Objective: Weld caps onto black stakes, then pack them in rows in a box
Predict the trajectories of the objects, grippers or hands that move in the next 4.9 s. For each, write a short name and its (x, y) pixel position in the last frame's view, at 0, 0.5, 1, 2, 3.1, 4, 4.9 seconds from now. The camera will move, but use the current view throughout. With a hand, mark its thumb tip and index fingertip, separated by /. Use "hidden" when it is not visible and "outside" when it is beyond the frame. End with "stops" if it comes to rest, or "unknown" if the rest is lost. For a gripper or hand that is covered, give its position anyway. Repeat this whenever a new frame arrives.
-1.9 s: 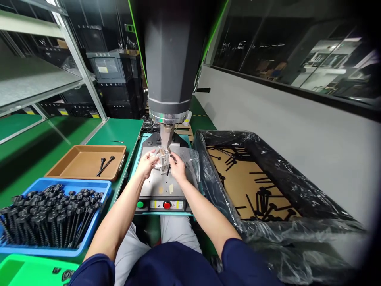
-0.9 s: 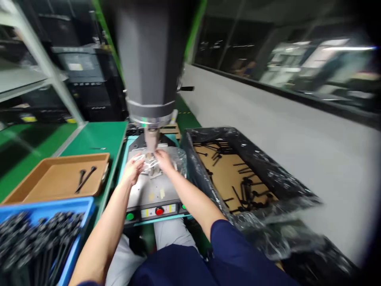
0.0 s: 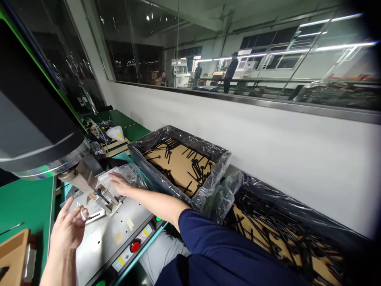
clear plastic film: (111, 187) (90, 172) (104, 181) (113, 192) (117, 189) stops
left hand: (84, 207)/(74, 197) (70, 194)/(55, 182) (79, 197)/(68, 189) (85, 212)/(75, 211) (78, 220)/(80, 222) outside outside
right hand: (108, 182)/(104, 175) (95, 173)/(95, 156) (112, 175)/(107, 177) (117, 187)/(119, 187) (130, 188)/(124, 197) (162, 220)/(159, 201) (161, 220)/(158, 201)

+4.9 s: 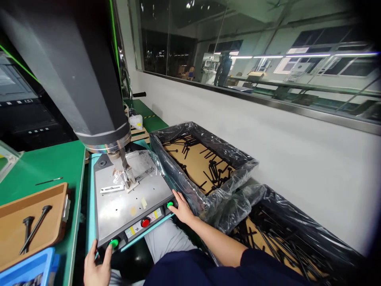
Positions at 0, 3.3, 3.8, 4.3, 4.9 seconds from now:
black stake with cap: (127, 177) hidden hidden (147, 201) (136, 219)

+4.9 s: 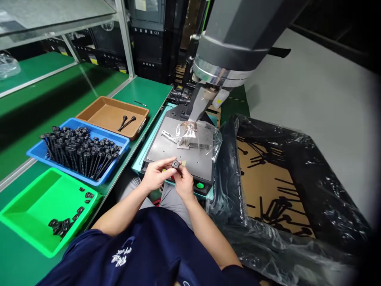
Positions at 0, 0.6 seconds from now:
black stake with cap: (176, 165) (122, 176)
left hand: (175, 172)/(176, 159) (113, 179)/(116, 175)
right hand: (173, 169)/(172, 167) (139, 183)/(137, 177)

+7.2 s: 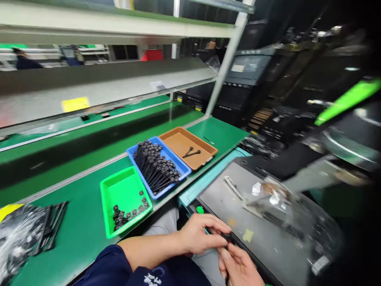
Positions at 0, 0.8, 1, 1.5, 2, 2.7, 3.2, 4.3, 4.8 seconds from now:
black stake with cap: (227, 245) (261, 228) (255, 211) (292, 212) (289, 195) (283, 195) (276, 201) stops
clear plastic film: (292, 214) (292, 214) (294, 211) (298, 214) (298, 206) (295, 207) (292, 210) (299, 212) (299, 212)
left hand: (229, 246)/(230, 234) (250, 198)/(245, 187) (261, 190)/(254, 185) (279, 198)/(267, 174) (277, 194)/(268, 169) (273, 197)/(265, 173) (274, 199)/(266, 175) (267, 194)/(259, 172) (202, 202)/(198, 190)
right hand: (221, 247)/(221, 246) (262, 215)/(261, 208) (255, 200)/(255, 193) (288, 204)/(295, 196) (277, 185)/(280, 182) (281, 186)/(280, 185) (296, 197)/(291, 191) (266, 221)/(265, 213) outside

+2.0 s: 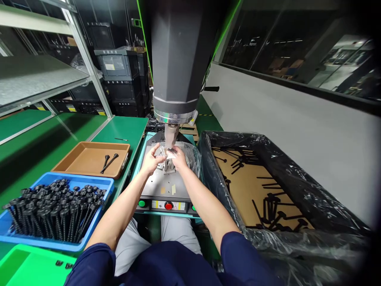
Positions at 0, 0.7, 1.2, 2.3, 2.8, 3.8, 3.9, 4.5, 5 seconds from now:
black stake with cap: (171, 154) (170, 156) (169, 162) stops
left hand: (167, 158)/(159, 144) (168, 160)/(161, 147) (169, 161)/(162, 148) (163, 162)/(156, 149) (140, 199)/(133, 192) (136, 197)/(132, 193) (136, 194)/(133, 190) (168, 168)/(167, 162) (167, 163)/(166, 161)
right hand: (167, 151)/(169, 147) (169, 151)/(170, 149) (178, 151)/(177, 148) (176, 175)/(175, 171) (197, 206)/(206, 195) (196, 206)/(205, 193) (197, 206)/(205, 194) (187, 193)/(187, 187) (169, 170)/(167, 162)

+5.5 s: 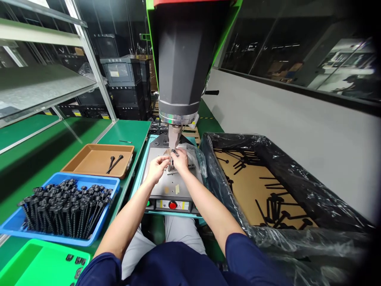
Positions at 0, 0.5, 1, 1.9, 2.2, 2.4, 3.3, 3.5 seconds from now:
black stake with cap: (173, 158) (174, 176) (169, 183) (155, 198) (148, 206) (135, 221) (84, 226) (86, 223)
clear plastic film: (186, 159) (184, 163) (179, 164) stops
left hand: (170, 160)/(169, 158) (164, 161)/(163, 161) (167, 188)/(166, 182) (156, 189)/(158, 185) (153, 202)/(154, 202) (139, 217)/(140, 218) (95, 218)/(95, 221) (97, 217)/(96, 221)
right hand: (172, 153)/(173, 150) (175, 170)/(176, 167) (166, 187)/(167, 179) (157, 207)/(156, 206) (150, 217)/(154, 214) (146, 223)/(146, 220) (150, 226)/(151, 228) (150, 228)/(150, 230)

